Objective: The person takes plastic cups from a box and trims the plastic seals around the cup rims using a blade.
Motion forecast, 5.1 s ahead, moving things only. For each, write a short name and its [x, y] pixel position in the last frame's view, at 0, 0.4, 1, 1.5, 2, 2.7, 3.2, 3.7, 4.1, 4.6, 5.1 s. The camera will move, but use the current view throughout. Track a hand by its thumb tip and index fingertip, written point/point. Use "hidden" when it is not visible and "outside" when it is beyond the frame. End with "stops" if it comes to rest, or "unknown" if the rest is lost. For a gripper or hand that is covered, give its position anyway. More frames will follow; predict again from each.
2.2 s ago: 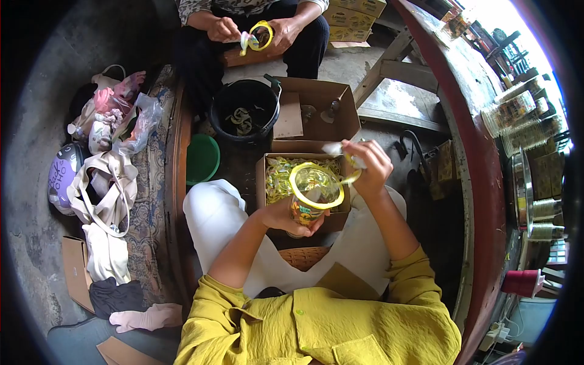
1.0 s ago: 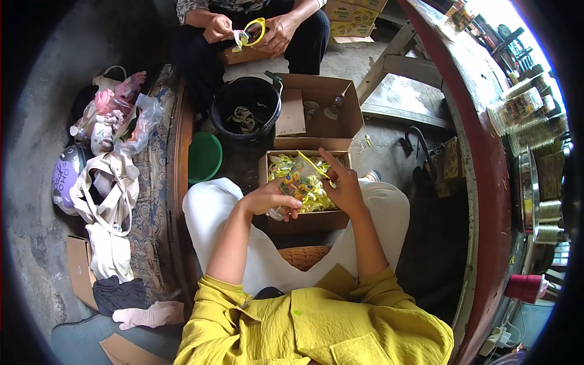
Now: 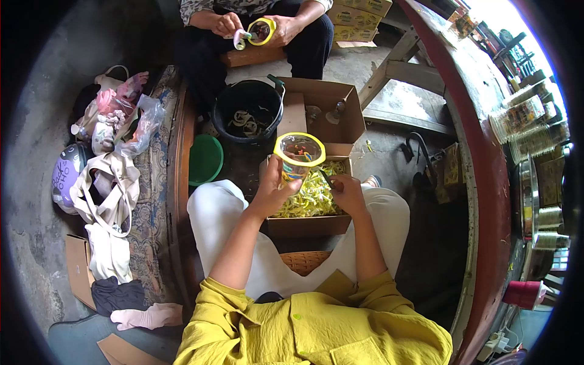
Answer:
clear printed plastic cup with yellow rim: [297, 158] [296, 162] [289, 167] [285, 168] [287, 167] [295, 171] [298, 176] [289, 167] [288, 168] [297, 176] [291, 166]
small metal blade: [328, 179] [340, 129] [322, 168] [316, 168] [318, 169] [320, 162] stops
left hand: [299, 181]/[294, 155] [303, 181]/[290, 155] [306, 182]/[281, 154] [305, 179]/[272, 154] [308, 181]/[278, 153] [310, 186]/[282, 158] [313, 194]/[292, 161] [308, 193]/[294, 159] [308, 189]/[291, 158] [312, 198]/[298, 163] [309, 191]/[294, 158]
right hand: [333, 190]/[331, 176] [334, 146]/[340, 130] [321, 176]/[325, 169] [316, 176]/[319, 169] [317, 177]/[320, 170] [322, 174]/[323, 166] [324, 174]/[325, 163] [322, 175]/[326, 167] [314, 177]/[319, 172] [322, 174]/[326, 168] [320, 175]/[324, 168]

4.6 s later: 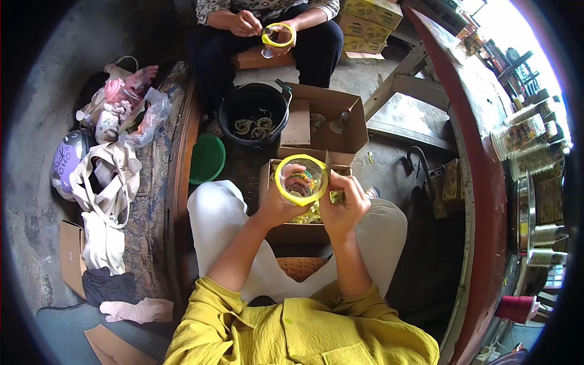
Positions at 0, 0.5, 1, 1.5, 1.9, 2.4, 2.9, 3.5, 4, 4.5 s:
left hand: [313, 203]/[302, 168] [311, 196]/[299, 163] [311, 198]/[298, 163] [310, 200]/[300, 164] [312, 204]/[303, 167] [314, 202]/[307, 161] [311, 198]/[296, 156] [310, 201]/[296, 160] stops

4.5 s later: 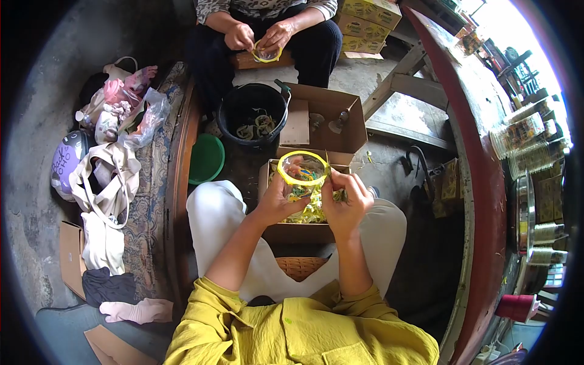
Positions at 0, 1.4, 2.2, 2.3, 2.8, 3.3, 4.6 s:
clear printed plastic cup with yellow rim: [302, 175] [292, 167] [296, 171] [295, 170] [300, 174] [302, 184] [296, 172]
left hand: [309, 202]/[298, 160] [303, 189]/[290, 152] [305, 192]/[291, 156] [305, 192]/[291, 156] [306, 196]/[298, 159] [306, 207]/[308, 171] [308, 192]/[293, 159]

